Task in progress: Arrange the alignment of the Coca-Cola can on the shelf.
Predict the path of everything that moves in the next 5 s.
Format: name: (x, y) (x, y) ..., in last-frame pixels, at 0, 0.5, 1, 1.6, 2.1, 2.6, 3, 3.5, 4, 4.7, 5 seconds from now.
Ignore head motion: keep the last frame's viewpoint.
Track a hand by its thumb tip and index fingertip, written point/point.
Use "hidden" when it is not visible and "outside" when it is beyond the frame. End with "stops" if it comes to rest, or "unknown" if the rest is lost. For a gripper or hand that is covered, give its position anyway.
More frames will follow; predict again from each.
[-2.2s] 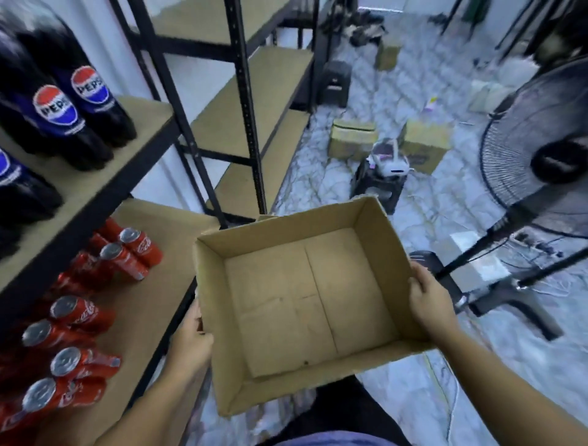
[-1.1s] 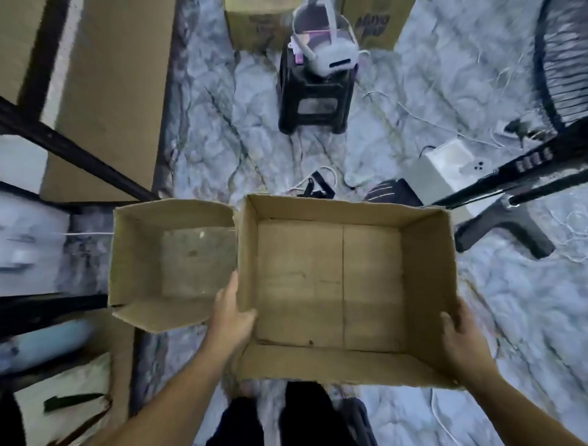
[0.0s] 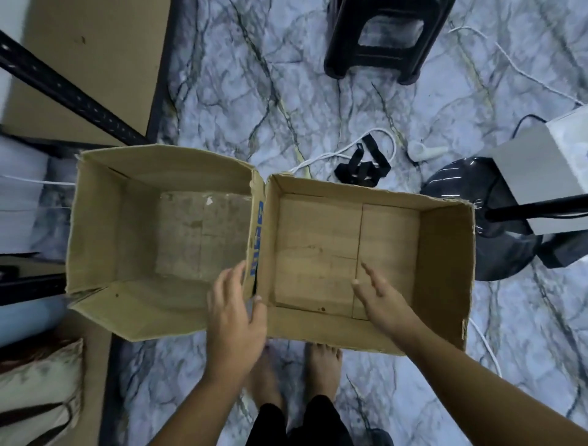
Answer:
left hand: (258, 296)/(242, 262) (218, 334)/(223, 320) (221, 322)/(218, 305) outside unknown
right hand: (354, 278)/(363, 260) (256, 258)/(253, 251) (239, 279)/(243, 256) outside/(64, 432) unknown

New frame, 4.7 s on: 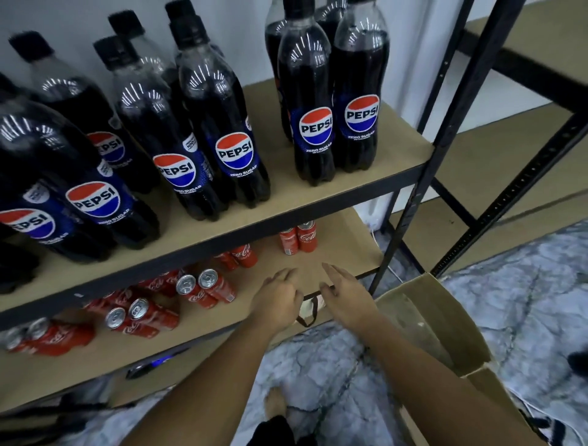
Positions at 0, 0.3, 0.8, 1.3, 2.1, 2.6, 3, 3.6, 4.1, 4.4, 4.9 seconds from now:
red Coca-Cola can: (288, 242) (288, 242) (288, 242) (289, 238) (302, 254) (302, 257) (303, 258) stops
red Coca-Cola can: (307, 237) (307, 237) (307, 237) (309, 237) (322, 250) (323, 249) (323, 251) (326, 252) (328, 255) (328, 255) (327, 249)
left hand: (298, 288)/(295, 267) (294, 276)/(290, 260) (302, 251)/(279, 230) (292, 248)/(281, 237) (299, 266)/(294, 249) (306, 268)/(298, 251) (302, 268)/(297, 252) (307, 273)/(300, 257) stops
right hand: (324, 283)/(325, 264) (319, 272)/(324, 253) (304, 249)/(315, 227) (309, 247)/(311, 231) (321, 261)/(322, 244) (323, 264)/(328, 243) (320, 265)/(328, 246) (324, 268)/(331, 246) (325, 272)/(334, 250) (326, 271)/(333, 250) (325, 268)/(332, 245)

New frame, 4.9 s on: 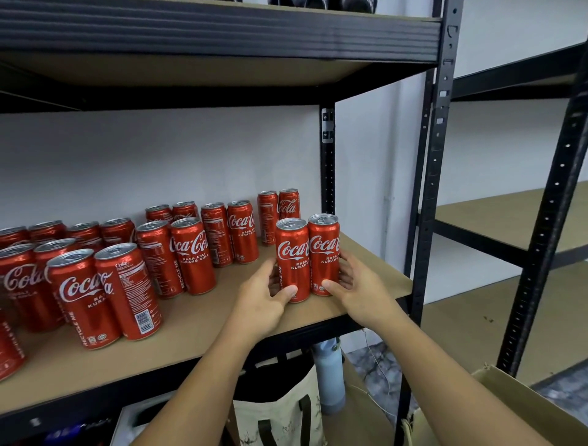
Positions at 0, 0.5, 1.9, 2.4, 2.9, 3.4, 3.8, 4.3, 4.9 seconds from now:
red Coca-Cola can: (268, 217) (268, 217) (268, 217) (268, 217) (268, 217) (269, 217) (276, 223) (280, 222) (281, 222)
red Coca-Cola can: (289, 206) (289, 206) (289, 206) (289, 206) (289, 206) (289, 214) (298, 215) (302, 215) (304, 217)
left hand: (294, 288)/(289, 253) (290, 287)/(284, 251) (241, 244)/(242, 203) (207, 223)/(213, 183) (255, 192)/(257, 176) (275, 206)/(264, 195) (275, 206)/(281, 191) (286, 211)/(281, 194) (285, 211)/(287, 199)
right hand: (322, 283)/(332, 249) (322, 282)/(328, 248) (321, 248)/(316, 215) (307, 221)/(305, 185) (289, 181)/(290, 174) (284, 198)/(286, 191) (302, 204)/(289, 182) (296, 208)/(291, 178) (304, 209)/(293, 184)

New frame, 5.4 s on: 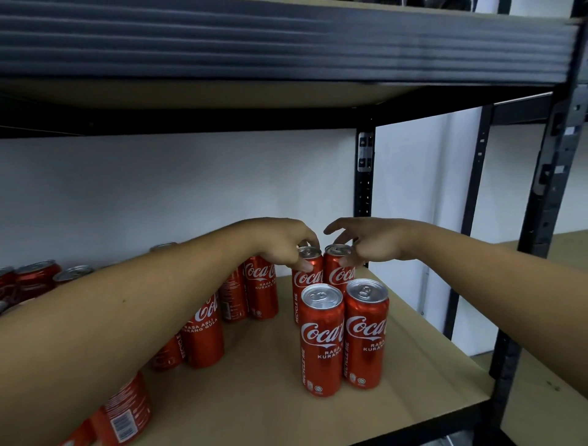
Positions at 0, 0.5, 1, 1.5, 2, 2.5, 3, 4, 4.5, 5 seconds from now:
red Coca-Cola can: (165, 354) (165, 354) (165, 354) (165, 354) (159, 330) (180, 337) (196, 365) (197, 355) (205, 359) (210, 355)
red Coca-Cola can: (201, 331) (201, 331) (201, 331) (201, 331) (197, 320) (218, 332) (239, 362) (248, 348) (252, 354) (255, 352)
left hand: (313, 266)/(318, 248) (325, 272)/(325, 256) (342, 331)/(327, 265) (227, 306)/(230, 262) (160, 304)/(166, 275) (170, 315)/(190, 280) (171, 349)/(212, 300) (201, 409)/(174, 361) (193, 410)/(171, 357) (191, 409)/(175, 358)
right hand: (342, 264)/(324, 233) (352, 263)/(350, 251) (355, 311)/(344, 263) (277, 289)/(267, 248) (172, 313)/(184, 267) (198, 318)/(202, 283) (215, 349)/(235, 277) (230, 409)/(261, 359) (220, 415)/(247, 359) (225, 413)/(256, 350)

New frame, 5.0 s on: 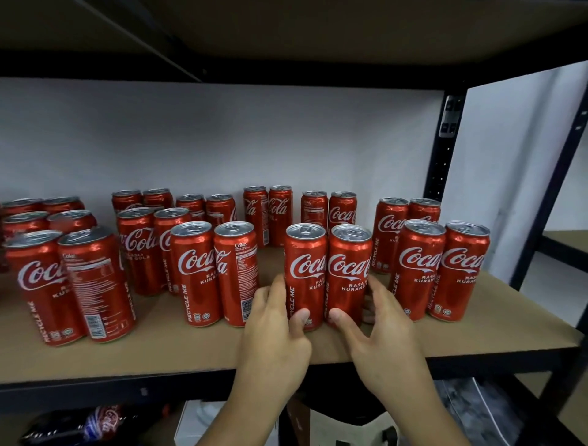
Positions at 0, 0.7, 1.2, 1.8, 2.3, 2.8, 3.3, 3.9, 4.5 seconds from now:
red Coca-Cola can: (314, 209) (314, 209) (314, 209) (314, 209) (314, 209) (314, 209) (314, 209) (309, 216) (302, 218)
red Coca-Cola can: (342, 209) (342, 209) (342, 209) (342, 209) (342, 209) (342, 209) (342, 209) (336, 219) (333, 218)
left hand: (302, 305)/(288, 265) (303, 308)/(289, 264) (307, 308)/(288, 264) (314, 309)/(287, 260) (319, 306)/(287, 248) (333, 226)/(324, 172) (328, 185)/(317, 164) (302, 206)/(315, 193) (307, 207)/(313, 191)
right hand: (332, 310)/(357, 268) (332, 320)/(359, 274) (335, 321)/(358, 278) (339, 314)/(357, 268) (354, 303)/(369, 258) (387, 216)/(374, 178) (347, 190)/(348, 171) (328, 206)/(325, 188) (329, 205)/(322, 193)

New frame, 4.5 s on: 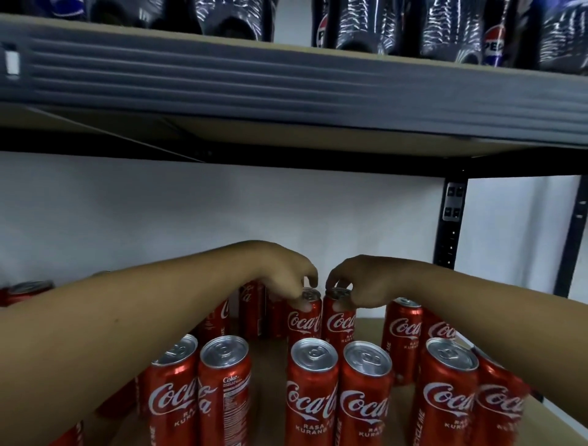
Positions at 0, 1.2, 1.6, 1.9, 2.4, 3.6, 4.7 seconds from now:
red Coca-Cola can: (173, 394) (173, 394) (173, 394) (173, 394) (173, 407) (173, 410) (167, 417)
red Coca-Cola can: (224, 392) (224, 392) (224, 392) (224, 392) (226, 403) (226, 406) (222, 419)
left hand: (309, 306)/(315, 283) (315, 297)/(325, 275) (287, 334)/(297, 308) (165, 404)/(203, 336) (147, 401)/(177, 322) (153, 404)/(189, 344) (129, 340)/(169, 295)
right hand: (334, 305)/(325, 286) (335, 292)/(338, 266) (366, 338)/(342, 299) (306, 412)/(289, 328) (193, 412)/(215, 354) (203, 393)/(198, 310) (196, 324)/(206, 299)

